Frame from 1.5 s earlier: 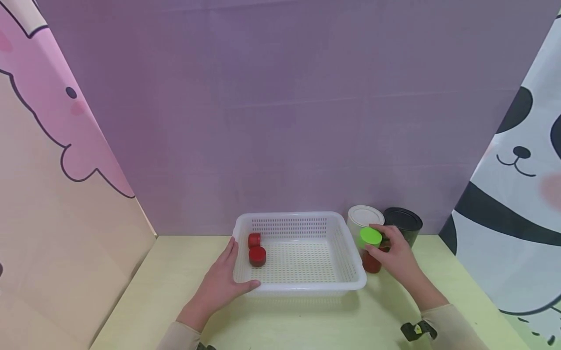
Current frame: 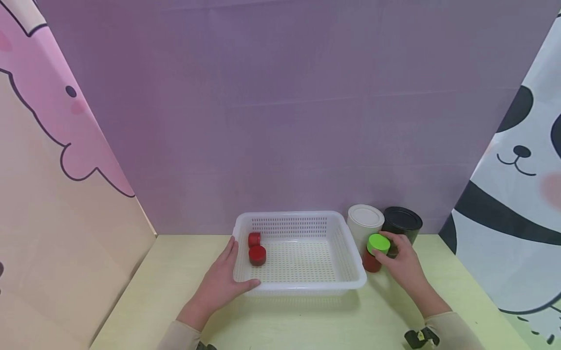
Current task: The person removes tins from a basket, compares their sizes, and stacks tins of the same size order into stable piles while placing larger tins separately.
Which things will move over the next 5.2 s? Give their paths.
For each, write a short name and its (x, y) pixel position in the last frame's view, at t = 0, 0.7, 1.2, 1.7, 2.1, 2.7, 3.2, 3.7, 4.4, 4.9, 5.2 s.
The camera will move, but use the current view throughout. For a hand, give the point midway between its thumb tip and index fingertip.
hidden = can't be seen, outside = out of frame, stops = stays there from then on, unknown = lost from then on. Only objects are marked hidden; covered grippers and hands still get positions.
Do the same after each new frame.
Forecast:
right hand: (383, 239) (384, 240) (384, 240) (390, 230) (371, 224) (331, 222) (297, 229) (280, 233) (271, 243) (268, 247) (268, 250)

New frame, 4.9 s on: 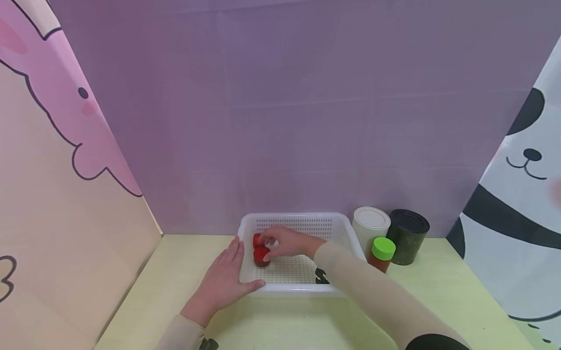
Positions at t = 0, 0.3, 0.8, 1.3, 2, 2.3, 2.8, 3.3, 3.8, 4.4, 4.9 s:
small red tin: (261, 257) (261, 257) (262, 256) (262, 258) (264, 257) (265, 249) (274, 241) (281, 236) (288, 237) (303, 234) (321, 229)
right hand: (273, 248) (273, 251) (272, 252) (272, 255) (273, 254) (275, 248) (283, 240) (289, 234) (296, 235) (309, 233) (327, 228)

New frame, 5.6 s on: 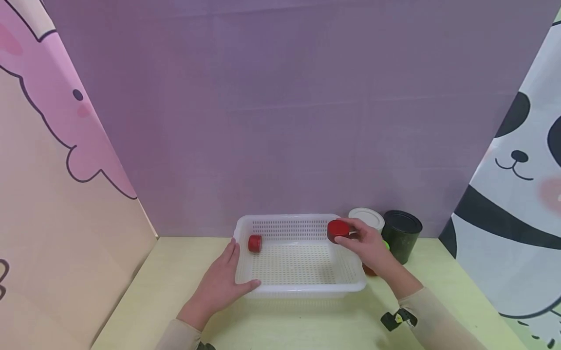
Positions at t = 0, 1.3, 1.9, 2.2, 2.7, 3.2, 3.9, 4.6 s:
small red tin: (338, 230) (376, 233) (381, 237) (381, 238) (380, 238) (380, 238) (379, 238) hidden
right hand: (345, 227) (383, 228) (388, 232) (388, 234) (388, 235) (390, 233) (392, 224) (355, 223)

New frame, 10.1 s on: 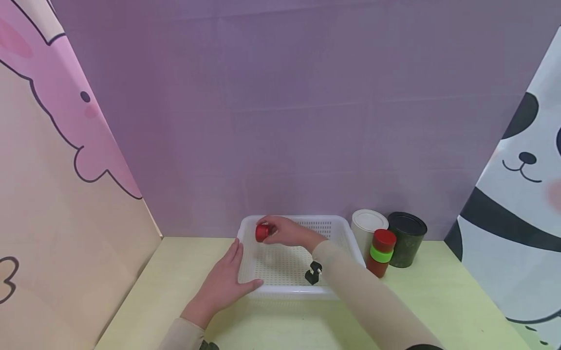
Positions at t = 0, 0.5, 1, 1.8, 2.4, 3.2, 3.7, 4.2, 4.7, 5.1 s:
small red tin: (264, 231) (272, 227) (283, 229) (297, 230) (308, 236) (329, 234) (341, 230) (356, 226) (370, 227) (379, 228)
right hand: (272, 232) (281, 226) (293, 228) (309, 229) (317, 231) (334, 229) (344, 226) (359, 222) (372, 221) (381, 221)

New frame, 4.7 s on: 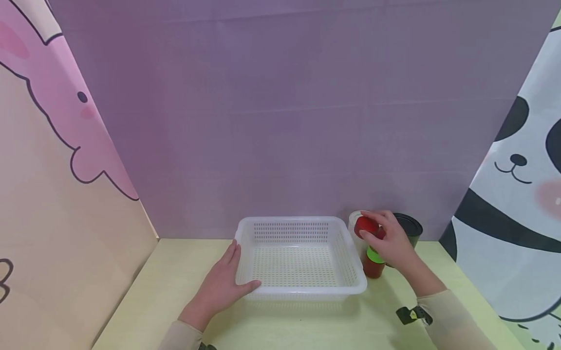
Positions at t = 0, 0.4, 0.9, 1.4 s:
small red tin: (366, 227) (376, 228) (383, 229) (385, 230)
right hand: (369, 222) (378, 222) (385, 222) (386, 223)

